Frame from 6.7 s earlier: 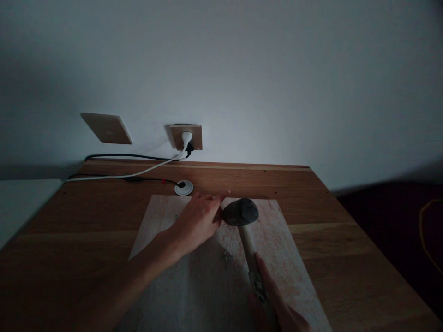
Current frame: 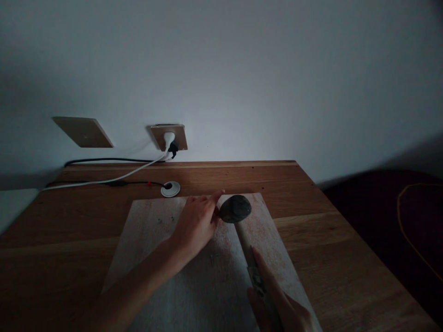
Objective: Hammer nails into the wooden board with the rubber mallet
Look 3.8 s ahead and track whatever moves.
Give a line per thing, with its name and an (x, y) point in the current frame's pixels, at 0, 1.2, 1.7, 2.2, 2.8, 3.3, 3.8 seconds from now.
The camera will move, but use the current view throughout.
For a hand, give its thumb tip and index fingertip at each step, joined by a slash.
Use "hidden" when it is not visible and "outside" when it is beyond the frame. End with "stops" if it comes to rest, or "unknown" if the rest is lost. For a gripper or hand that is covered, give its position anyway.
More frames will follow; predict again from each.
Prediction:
black rubber mallet with wooden handle: hidden (243, 238) (261, 238) (277, 238) (276, 238) (276, 238) hidden
left hand: (214, 217)/(224, 193) (215, 216)/(223, 194) (219, 237)/(225, 234) (221, 264)/(232, 264) (229, 211)/(232, 215) (229, 211)/(230, 217) (229, 211)/(230, 218)

